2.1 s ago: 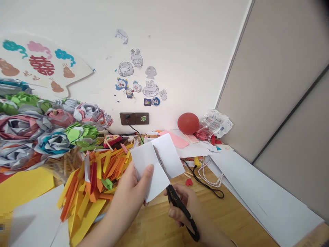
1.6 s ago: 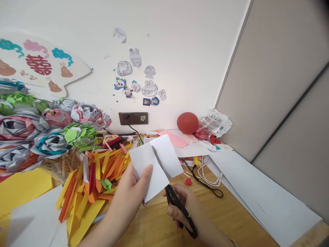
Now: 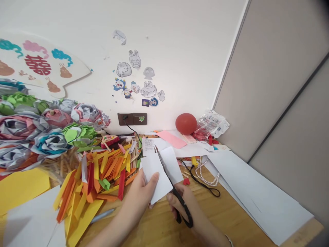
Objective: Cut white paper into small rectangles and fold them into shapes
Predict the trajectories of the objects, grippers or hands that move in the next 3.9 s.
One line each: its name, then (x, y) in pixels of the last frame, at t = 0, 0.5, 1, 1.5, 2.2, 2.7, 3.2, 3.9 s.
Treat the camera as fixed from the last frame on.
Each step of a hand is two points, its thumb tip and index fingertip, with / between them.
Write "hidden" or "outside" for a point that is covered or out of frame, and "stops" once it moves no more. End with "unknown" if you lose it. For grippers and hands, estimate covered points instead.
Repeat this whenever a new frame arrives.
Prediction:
black scissors: (174, 190) (175, 188) (175, 189) (175, 181) (183, 215) (179, 214) stops
stack of white paper rectangles: (156, 177) (158, 181) (159, 181) (154, 182) (121, 196) (125, 200) (127, 197) (129, 199)
white paper rectangle: hidden hidden hidden (174, 170) (174, 170) (164, 171) (150, 176) hidden
left hand: (162, 171)/(157, 174) (166, 174)/(160, 179) (165, 175)/(160, 182) (159, 177)/(155, 181) (130, 184)/(130, 189) (134, 191)/(136, 187) (130, 187)/(138, 184) (140, 197)/(140, 190)
right hand: (161, 197)/(168, 198) (165, 192)/(169, 199) (163, 191)/(171, 199) (168, 188)/(172, 187) (204, 221)/(194, 213) (174, 170)/(168, 167) (157, 171)/(151, 172) (168, 185)/(167, 177)

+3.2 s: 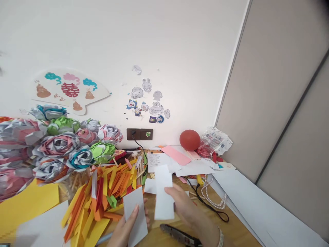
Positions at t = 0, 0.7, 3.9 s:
left hand: (140, 204)/(145, 202) (149, 216)/(147, 208) (143, 222)/(149, 213)
right hand: (165, 188)/(158, 190) (174, 205)/(173, 196) (133, 217)/(138, 211)

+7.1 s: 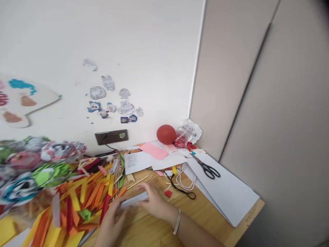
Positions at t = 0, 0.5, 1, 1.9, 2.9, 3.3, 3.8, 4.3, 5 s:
stack of white paper rectangles: (134, 200) (141, 200) (138, 192) (141, 191) stops
small folded white paper: hidden hidden hidden hidden (135, 234) (136, 234) (140, 231) (140, 232) (143, 233)
left hand: (130, 207)/(129, 202) (127, 211)/(127, 195) (129, 214)/(137, 204) (117, 221)/(128, 199) outside/(143, 241) outside/(143, 240) outside/(142, 239) outside/(138, 240) outside/(139, 244)
right hand: (138, 206)/(137, 190) (149, 198)/(147, 193) (145, 195)/(143, 195) (149, 193)/(144, 196) (146, 229)/(143, 236) (145, 229)/(142, 235) (141, 233)/(141, 233) (142, 232)/(142, 233) (145, 234)/(145, 230)

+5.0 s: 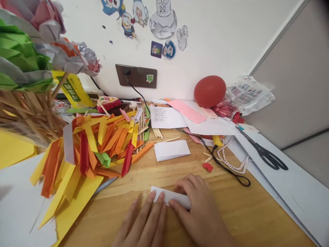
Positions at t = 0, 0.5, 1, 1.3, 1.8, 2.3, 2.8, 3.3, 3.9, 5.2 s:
small folded white paper: (171, 198) (170, 194) (170, 191) (167, 201) (166, 197) (157, 210) (168, 202) (160, 201) (161, 204) (162, 194)
right hand: (173, 199)/(174, 196) (195, 196)/(195, 187) (182, 197)/(184, 191) (168, 196)/(170, 199) (173, 197)/(168, 190) (167, 201)/(169, 205) (165, 197)/(179, 195) (169, 200)/(163, 200) (170, 217)/(165, 225) (170, 205)/(169, 209)

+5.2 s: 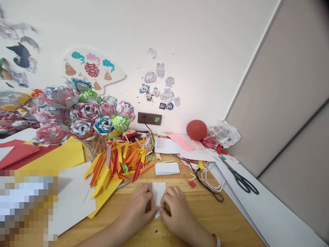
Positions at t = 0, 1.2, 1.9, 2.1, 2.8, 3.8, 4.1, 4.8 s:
small folded white paper: (158, 198) (159, 197) (159, 195) (160, 196) (156, 206) (159, 199) (159, 196) (158, 193)
left hand: (155, 207)/(153, 210) (155, 205)/(152, 210) (147, 190)/(151, 187) (150, 195)/(160, 195) (152, 205)/(160, 213) (158, 211)/(154, 214) (159, 204)/(154, 208) (160, 202)/(154, 206)
right hand: (163, 209)/(162, 209) (161, 213)/(163, 203) (161, 215)/(163, 197) (165, 216)/(163, 194) (159, 211)/(158, 210) (158, 212)/(160, 209) (158, 206)/(161, 206) (160, 199)/(161, 202)

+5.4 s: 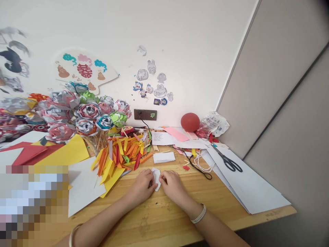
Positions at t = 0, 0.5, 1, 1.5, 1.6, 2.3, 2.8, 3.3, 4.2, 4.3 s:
left hand: (157, 183)/(153, 187) (155, 183)/(152, 187) (155, 183)/(151, 187) (149, 177)/(146, 179) (144, 172)/(146, 173) (150, 180)/(150, 185) (151, 178)/(150, 184) (153, 174)/(150, 181) (152, 175)/(145, 177) (152, 176)/(149, 177)
right hand: (160, 180)/(159, 182) (160, 185)/(160, 184) (161, 181)/(161, 178) (157, 187)/(160, 177) (157, 188)/(159, 176) (168, 182)/(168, 182) (167, 179)/(167, 182) (165, 178)/(166, 180) (169, 182)/(163, 180) (169, 181)/(163, 179)

